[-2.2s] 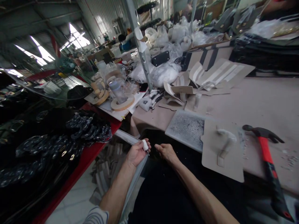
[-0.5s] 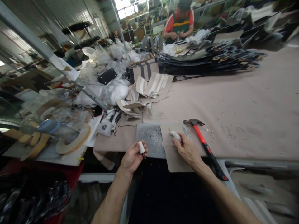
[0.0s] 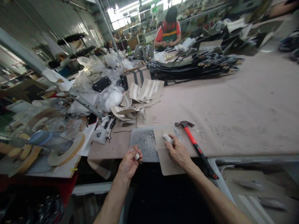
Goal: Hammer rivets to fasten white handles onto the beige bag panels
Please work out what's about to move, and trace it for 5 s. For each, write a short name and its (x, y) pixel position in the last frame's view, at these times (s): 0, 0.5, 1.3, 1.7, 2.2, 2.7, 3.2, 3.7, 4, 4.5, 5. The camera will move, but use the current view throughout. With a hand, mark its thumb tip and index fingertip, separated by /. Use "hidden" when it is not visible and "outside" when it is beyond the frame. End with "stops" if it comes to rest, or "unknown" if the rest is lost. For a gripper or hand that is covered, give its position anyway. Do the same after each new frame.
red and black claw hammer: (195, 144) (195, 144) (195, 144) (195, 144) (195, 144) (195, 144) (194, 141) (190, 142) (192, 133) (187, 125) (190, 122)
white-wrapped metal rivet punch: (137, 156) (152, 136) (160, 126) (160, 126) (159, 126) (161, 127) (162, 129) stops
left hand: (138, 147)/(137, 148) (157, 133)/(153, 133) (163, 126)/(160, 124) (162, 126)/(161, 124) (162, 126)/(160, 124) (165, 129)/(164, 126) (166, 132)/(165, 128) (166, 131)/(166, 128) (166, 131)/(167, 130) stops
right hand: (167, 142)/(168, 136) (166, 143)/(167, 138) (167, 142)/(167, 139) (166, 143)/(166, 139) (165, 143)/(166, 139) (166, 144)/(166, 139) (195, 145)/(199, 141) (187, 139)/(185, 141) (189, 133)/(191, 138) (187, 131)/(191, 134) (188, 130)/(187, 132)

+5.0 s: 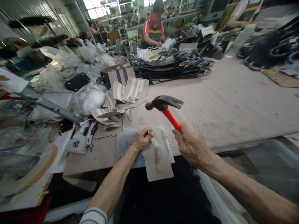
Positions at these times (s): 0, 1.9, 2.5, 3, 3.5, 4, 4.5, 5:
red and black claw hammer: (177, 126) (177, 137) stops
white-wrapped metal rivet punch: (150, 132) (135, 133) (135, 133) (135, 133) (133, 133) (150, 125) (149, 127) (151, 127)
beige bag panel with white handle: (157, 155) hidden hidden (162, 145) (158, 150) (158, 152) stops
left hand: (153, 135)/(155, 133) (140, 133)/(137, 131) (140, 134)/(138, 132) (139, 133)/(137, 131) (139, 133)/(137, 132) (154, 127)/(152, 124) (153, 128)/(152, 126) (155, 130)/(154, 128)

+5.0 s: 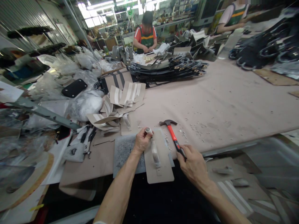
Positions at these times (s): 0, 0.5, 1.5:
red and black claw hammer: (175, 141) (176, 139) (181, 123)
right hand: (179, 153)/(178, 148) (172, 138)/(172, 140) (177, 137)/(180, 141)

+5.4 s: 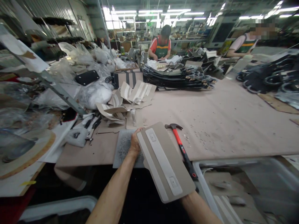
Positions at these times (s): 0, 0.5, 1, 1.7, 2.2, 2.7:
beige bag panel with white handle: hidden hidden (164, 163) (158, 161) stops

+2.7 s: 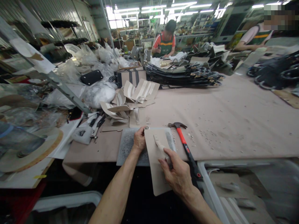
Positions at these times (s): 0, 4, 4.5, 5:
white-wrapped metal rivet punch: (146, 128) (149, 133) (146, 134) (146, 132)
beige bag panel with white handle: (161, 160) hidden outside hidden
left hand: (149, 133)/(150, 128) (155, 135)/(152, 128) (150, 137)/(149, 130) unknown

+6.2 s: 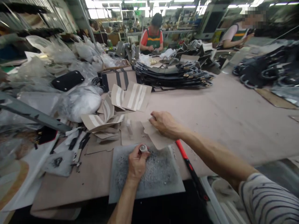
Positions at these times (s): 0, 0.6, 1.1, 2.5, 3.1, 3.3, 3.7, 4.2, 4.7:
white-wrapped metal rivet punch: (143, 149) (159, 146) (162, 148) (157, 147) (160, 147) (160, 148) (158, 147) stops
beige bag panel with white handle: (158, 132) (177, 188) (175, 186) stops
left hand: (148, 151)/(145, 145) (165, 149)/(160, 142) (167, 151)/(163, 144) (162, 147)/(157, 143) (165, 149)/(161, 145) (166, 150)/(161, 144) (162, 147)/(158, 143) (160, 147)/(156, 142) (159, 146)/(156, 143)
right hand: (150, 119)/(152, 117) (170, 179)/(166, 171) (166, 177)/(164, 168) (181, 153)/(178, 149) (183, 161)/(181, 159) (191, 166)/(189, 164) (171, 157)/(169, 157) (167, 155)/(164, 155) (167, 155)/(164, 156)

